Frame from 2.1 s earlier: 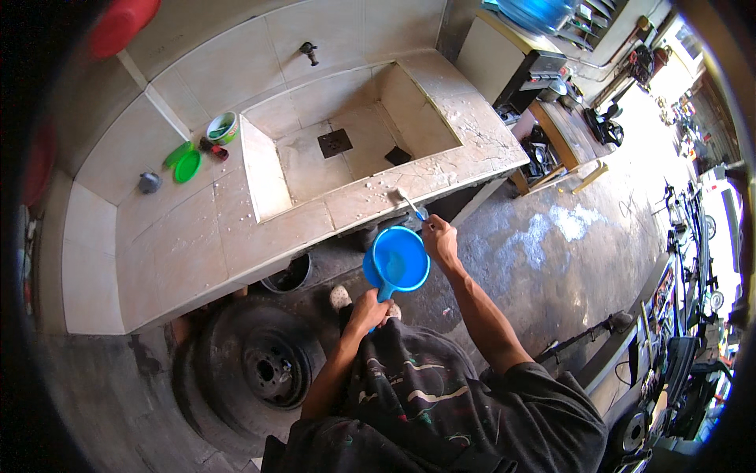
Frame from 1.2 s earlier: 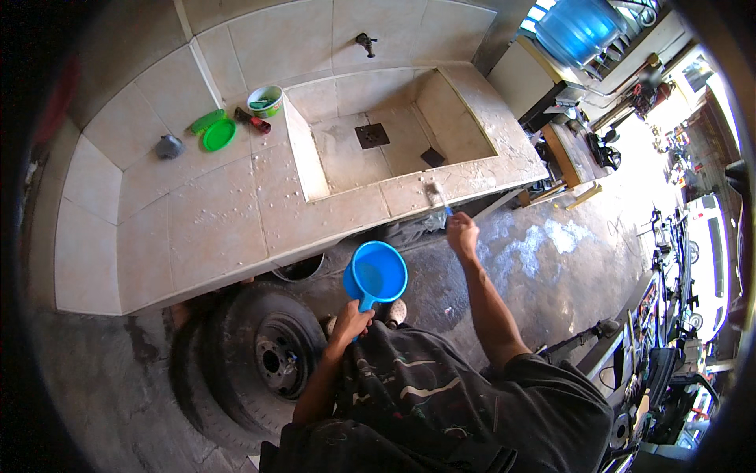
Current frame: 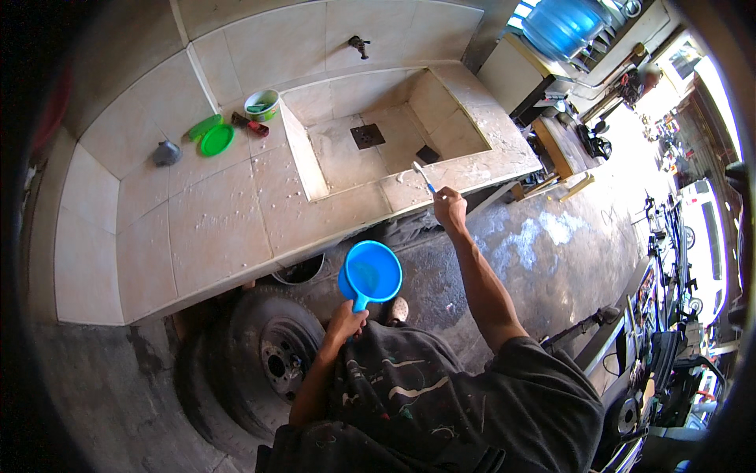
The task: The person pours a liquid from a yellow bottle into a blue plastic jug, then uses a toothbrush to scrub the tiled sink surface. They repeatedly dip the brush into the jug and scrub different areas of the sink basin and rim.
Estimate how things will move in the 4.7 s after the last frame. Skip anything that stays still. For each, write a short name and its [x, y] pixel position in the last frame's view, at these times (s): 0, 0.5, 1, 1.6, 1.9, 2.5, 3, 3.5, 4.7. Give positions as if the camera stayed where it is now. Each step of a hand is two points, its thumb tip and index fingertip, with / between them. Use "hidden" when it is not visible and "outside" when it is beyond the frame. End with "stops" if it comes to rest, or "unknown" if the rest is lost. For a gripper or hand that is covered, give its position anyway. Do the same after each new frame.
blue plastic jug: [371, 273] [372, 274] [365, 275] [350, 292] [341, 298] [349, 300] [362, 299] [363, 311] [355, 291]
blue and white toothbrush: [425, 180] [413, 190] [439, 187] [417, 204] [431, 208] [408, 209] [402, 219] [395, 210] [413, 186]
left hand: [366, 313]/[362, 315] [367, 313]/[363, 316] [361, 313]/[359, 315] [347, 329]/[343, 332] [339, 334]/[336, 338] [350, 336]/[347, 340] [363, 336]/[362, 343] [374, 351]/[373, 352] [350, 332]/[347, 334]
right hand: [436, 193]/[436, 196] [429, 200]/[427, 202] [445, 200]/[444, 200] [433, 223]/[433, 225] [439, 222]/[439, 225] [419, 222]/[420, 226] [414, 231]/[417, 235] [409, 229]/[410, 229] [411, 206]/[412, 211]

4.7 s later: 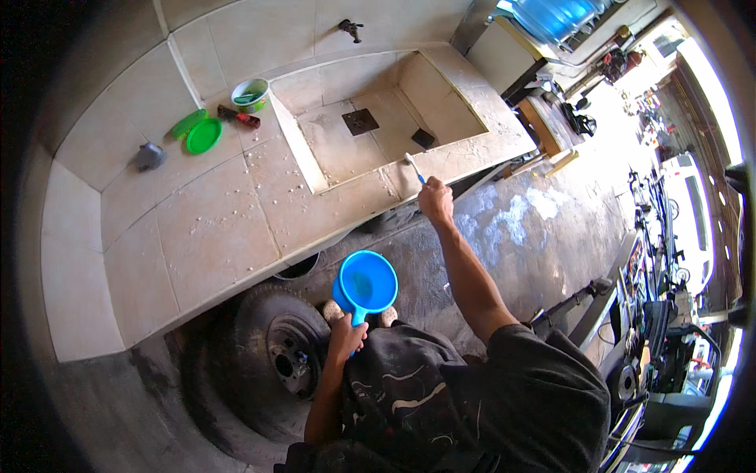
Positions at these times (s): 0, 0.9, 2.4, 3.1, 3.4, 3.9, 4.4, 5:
blue plastic jug: [366, 283] [385, 268] [393, 262] [365, 276] [370, 271] [390, 263] [392, 259] [372, 280]
blue and white toothbrush: [417, 171] [456, 187] [427, 170] [489, 169] [489, 176] [508, 164] [487, 164] [419, 175]
left hand: [366, 325]/[362, 327] [380, 308]/[376, 312] [389, 304]/[384, 308] [360, 319]/[356, 321] [366, 313]/[362, 316] [387, 304]/[385, 305] [394, 299]/[391, 303] [376, 321]/[371, 324]
right hand: [417, 192]/[417, 196] [465, 202]/[464, 202] [441, 181]/[439, 181] [491, 182]/[489, 184] [497, 189]/[495, 192] [509, 179]/[506, 180] [498, 177]/[497, 177] [433, 189]/[434, 195]

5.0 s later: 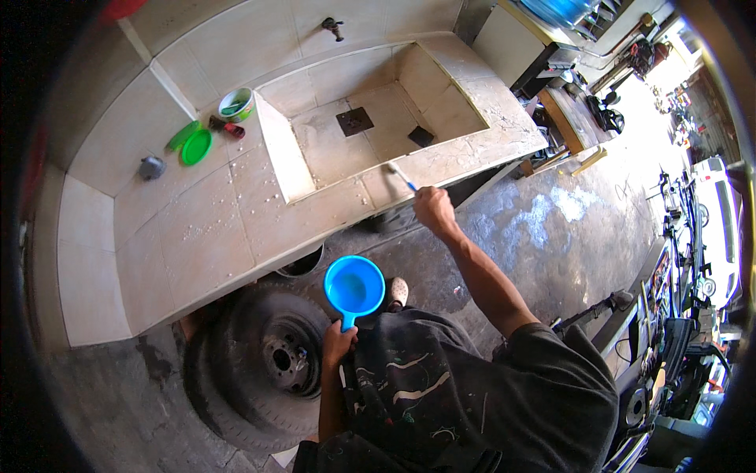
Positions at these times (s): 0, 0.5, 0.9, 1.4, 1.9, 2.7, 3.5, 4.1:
blue plastic jug: [354, 287] [318, 319] [309, 333] [311, 337] [300, 338] [326, 333] [470, 375] [483, 409]
blue and white toothbrush: [405, 179] [370, 202] [396, 204] [390, 208] [340, 214] [326, 222] [455, 396] [473, 411]
left hand: [355, 329]/[351, 331] [321, 360]/[320, 362] [311, 372]/[309, 373] [313, 376]/[312, 376] [305, 375]/[304, 377] [325, 366]/[323, 369] [436, 398]/[432, 396] [449, 425]/[445, 422]
right hand: [419, 194]/[422, 200] [391, 216]/[395, 223] [401, 221]/[404, 225] [389, 228]/[392, 233] [357, 232]/[364, 230] [343, 245]/[344, 244] [456, 402]/[457, 402] [472, 416]/[473, 415]

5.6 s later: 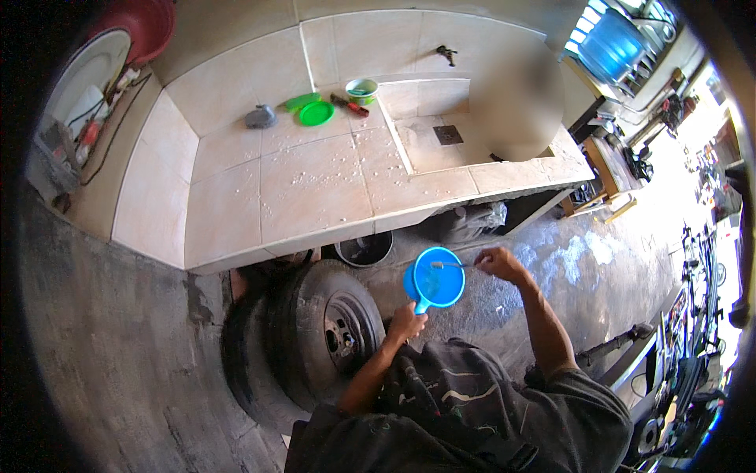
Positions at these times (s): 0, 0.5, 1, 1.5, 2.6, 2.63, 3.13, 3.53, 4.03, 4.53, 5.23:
blue plastic jug: [436, 278] [382, 285] [369, 296] [359, 311] [374, 316] [374, 313] [384, 296] [385, 297] [379, 296] [375, 303] [369, 293]
blue and white toothbrush: [457, 265] [405, 206] [386, 202] [407, 176] [407, 160] [406, 154] [385, 133] [381, 130] [383, 141] [378, 144] [380, 158]
left hand: [425, 315]/[421, 315] [386, 323]/[384, 325] [375, 332]/[374, 334] [373, 346]/[371, 350] [410, 331]/[409, 334] [411, 329]/[409, 333] [420, 314]/[419, 317] [421, 316]/[421, 318] [416, 314]/[416, 315] [414, 319]/[414, 320] [405, 309]/[405, 311]
right hand: [479, 266]/[477, 263] [417, 218]/[418, 214] [401, 211]/[400, 211] [423, 179]/[423, 179] [421, 152]/[418, 152] [419, 147]/[417, 147] [400, 134]/[396, 134] [384, 130]/[383, 129] [387, 139]/[385, 139] [388, 142]/[386, 142] [397, 158]/[393, 158]

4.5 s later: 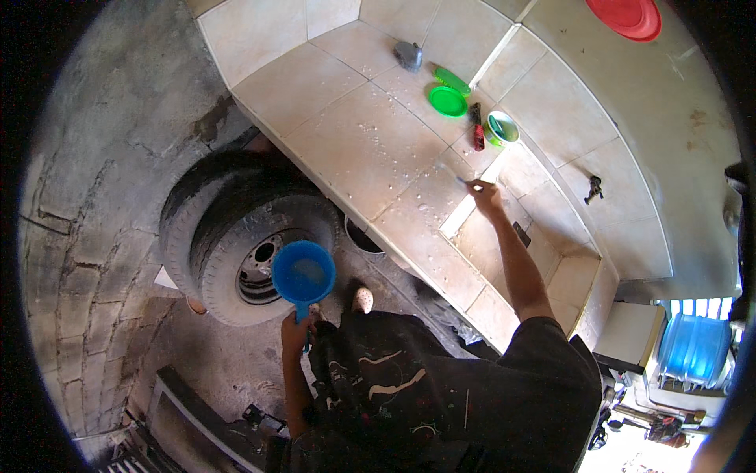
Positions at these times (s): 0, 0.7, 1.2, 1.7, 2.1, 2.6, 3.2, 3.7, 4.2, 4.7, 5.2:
blue plastic jug: [304, 273] [307, 263] [293, 278] [260, 292] [249, 300] [246, 300] [276, 281] [300, 268] [301, 262] stops
blue and white toothbrush: [459, 180] [444, 191] [436, 203] [451, 200] [438, 200] [414, 207] [461, 188] [483, 169] [476, 169] [489, 179] [484, 180]
left hand: [310, 318]/[310, 318] [313, 305]/[313, 306] [295, 319]/[294, 319] [262, 331]/[263, 330] [253, 336]/[254, 338] [250, 337]/[252, 340] [278, 321]/[278, 321] [308, 311]/[308, 309] [310, 303]/[311, 305] [312, 297]/[312, 299] [308, 296]/[309, 298]
right hand: [468, 188]/[468, 186] [454, 207]/[453, 203] [450, 212]/[453, 209] [453, 217]/[456, 214] [442, 220]/[445, 219] [428, 221]/[432, 217] [464, 203]/[465, 201] [488, 184]/[488, 182] [483, 180]/[484, 179] [491, 194]/[491, 192] [495, 193]/[495, 191]

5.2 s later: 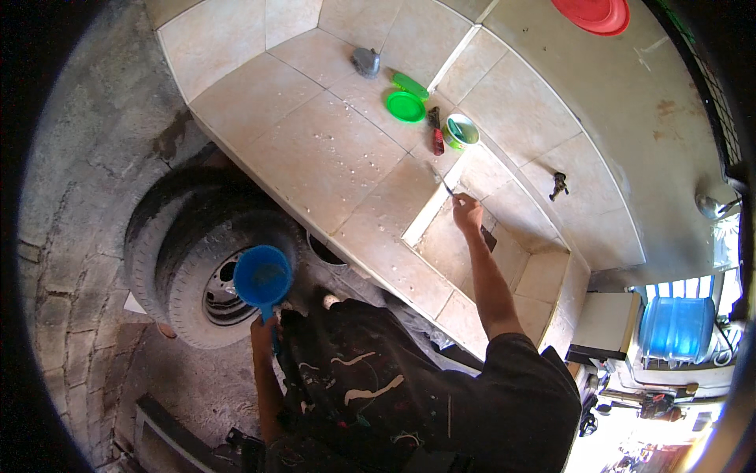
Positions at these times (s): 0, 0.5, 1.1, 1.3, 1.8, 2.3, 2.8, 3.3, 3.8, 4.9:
blue plastic jug: [263, 277] [263, 284] [265, 292] [262, 299] [262, 285] [241, 309] [186, 379] [151, 406] [103, 405] [117, 423]
blue and white toothbrush: [445, 186] [429, 175] [420, 167] [437, 162] [426, 167] hidden hidden hidden [166, 266] [91, 362]
left hand: [274, 317]/[274, 319] [275, 323]/[276, 324] [278, 330]/[279, 330] [278, 336]/[278, 337] [276, 326]/[277, 327] [261, 352]/[261, 349] [211, 406]/[213, 402] [173, 423]/[178, 421] [119, 420]/[122, 416] [117, 417]/[121, 416]
right hand: [457, 198]/[457, 196] [442, 182]/[442, 180] [432, 174]/[430, 173] [444, 172]/[443, 172] [431, 180]/[430, 180] [457, 181]/[460, 174] [236, 334]/[238, 327] [195, 273]/[204, 272] [166, 268]/[175, 270] [91, 358]/[93, 359]

